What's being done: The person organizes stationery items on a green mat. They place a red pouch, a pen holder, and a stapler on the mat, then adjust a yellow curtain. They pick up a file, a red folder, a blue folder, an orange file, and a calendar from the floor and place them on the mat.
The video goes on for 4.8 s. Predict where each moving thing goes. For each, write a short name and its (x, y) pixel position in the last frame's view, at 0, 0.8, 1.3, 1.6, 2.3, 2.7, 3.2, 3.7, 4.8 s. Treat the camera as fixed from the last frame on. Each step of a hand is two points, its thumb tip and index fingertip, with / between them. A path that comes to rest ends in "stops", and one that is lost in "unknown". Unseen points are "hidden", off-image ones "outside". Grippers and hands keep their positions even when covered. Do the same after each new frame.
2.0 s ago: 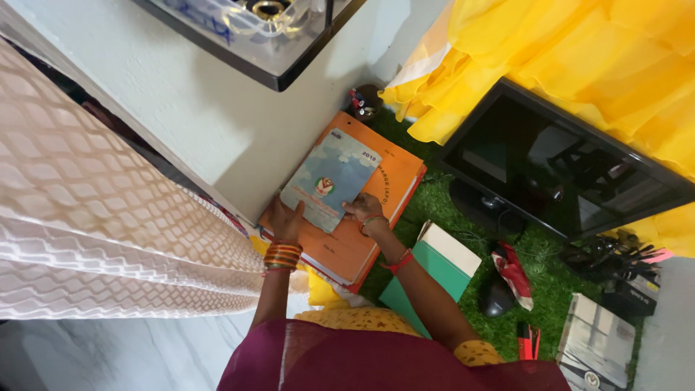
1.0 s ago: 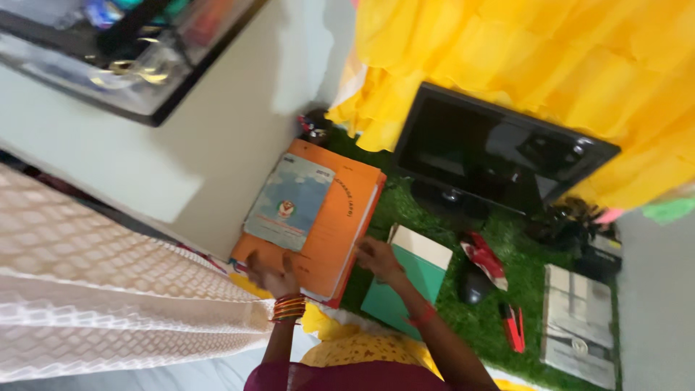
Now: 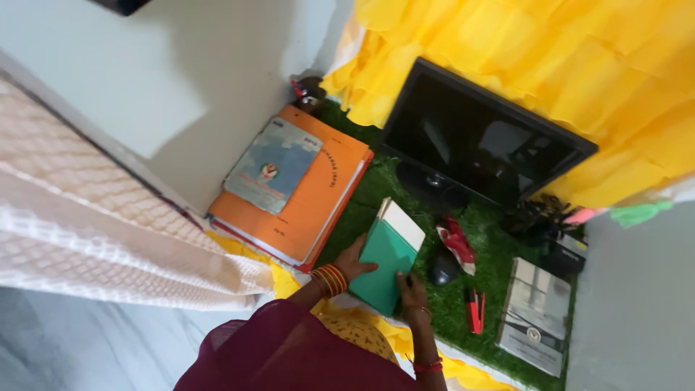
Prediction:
green and white book: (387, 256) (378, 228) (344, 209) (326, 206) (278, 173) (272, 158) stops
left hand: (375, 266)/(368, 233) (337, 238)/(340, 219) (318, 237)/(317, 223) (299, 233)/(297, 220) (254, 198)/(249, 189) (245, 178)/(239, 173) (241, 176)/(233, 179) (246, 182)/(225, 185) (392, 264)/(387, 235)
right hand: (397, 272)/(401, 273) (401, 239)/(394, 232) (373, 217)/(366, 213) (358, 206)/(353, 201) (303, 171)/(305, 167) (294, 156)/(295, 160) (292, 162)/(296, 171) (304, 174)/(313, 180) (449, 305)/(463, 297)

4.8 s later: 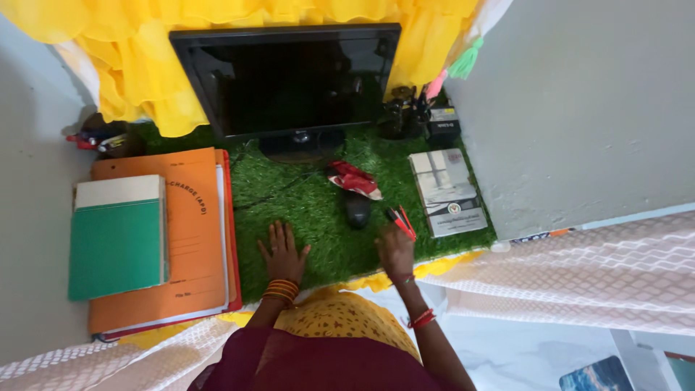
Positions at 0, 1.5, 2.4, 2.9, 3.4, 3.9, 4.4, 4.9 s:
grey and white diary: (447, 192) (447, 192) (450, 189) (449, 191) (409, 202) (334, 196) (264, 205) (193, 214)
red cloth pouch: (354, 179) (311, 186) stops
left hand: (309, 245)/(287, 224) (324, 244)/(310, 224) (450, 217)/(448, 209) (449, 225)/(438, 205) (396, 237)/(388, 209) (322, 243)/(308, 214) (254, 261)/(232, 233) (173, 279)/(156, 268)
right hand: (375, 243)/(381, 230) (316, 191)/(320, 171) (463, 196)/(484, 187) (469, 201)/(472, 205) (439, 191)/(427, 193) (363, 175)/(356, 179) (285, 182)/(283, 188) (213, 191)/(215, 186)

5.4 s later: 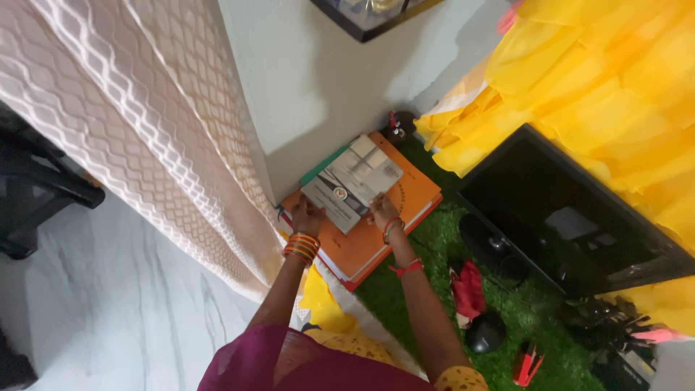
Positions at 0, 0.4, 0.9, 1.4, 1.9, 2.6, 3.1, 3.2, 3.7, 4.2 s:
red stapler: (527, 365) (527, 365) (527, 365) (527, 365) (527, 365) (527, 365) (527, 365) (527, 365) (538, 374) (544, 329)
left hand: (325, 206)/(308, 189) (325, 201)/(310, 182) (323, 194)/(311, 186) (411, 297)/(417, 277) (428, 317)/(433, 287) (453, 319)/(455, 287) (458, 316)/(448, 283) (453, 315)/(445, 282) (446, 312)/(440, 281) (443, 312)/(435, 281)
right hand: (368, 197)/(373, 197) (372, 193)/(368, 200) (366, 196)/(375, 189) (462, 307)/(482, 297) (457, 343)/(485, 334) outside outside outside (531, 366)/(553, 362) (536, 323)/(556, 322)

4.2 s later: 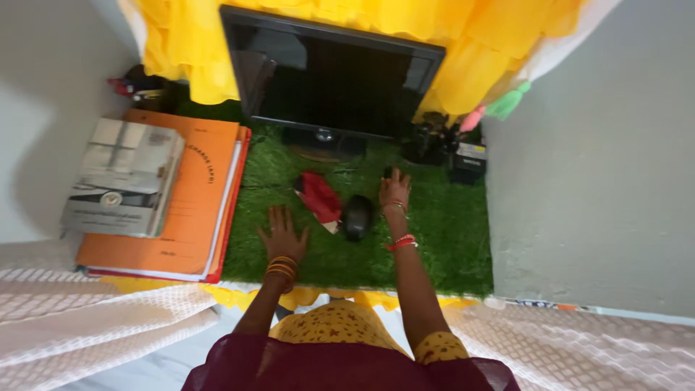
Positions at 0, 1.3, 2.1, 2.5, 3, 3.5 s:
left hand: (308, 227)/(286, 206) (233, 189)/(219, 169) (315, 219)/(298, 199) (272, 208)/(263, 185) (307, 219)/(296, 194) (321, 226)/(313, 202)
right hand: (383, 178)/(395, 166) (345, 206)/(359, 189) (346, 212)/(358, 193) (314, 202)/(320, 178) (346, 190)/(354, 173) (390, 185)/(407, 168)

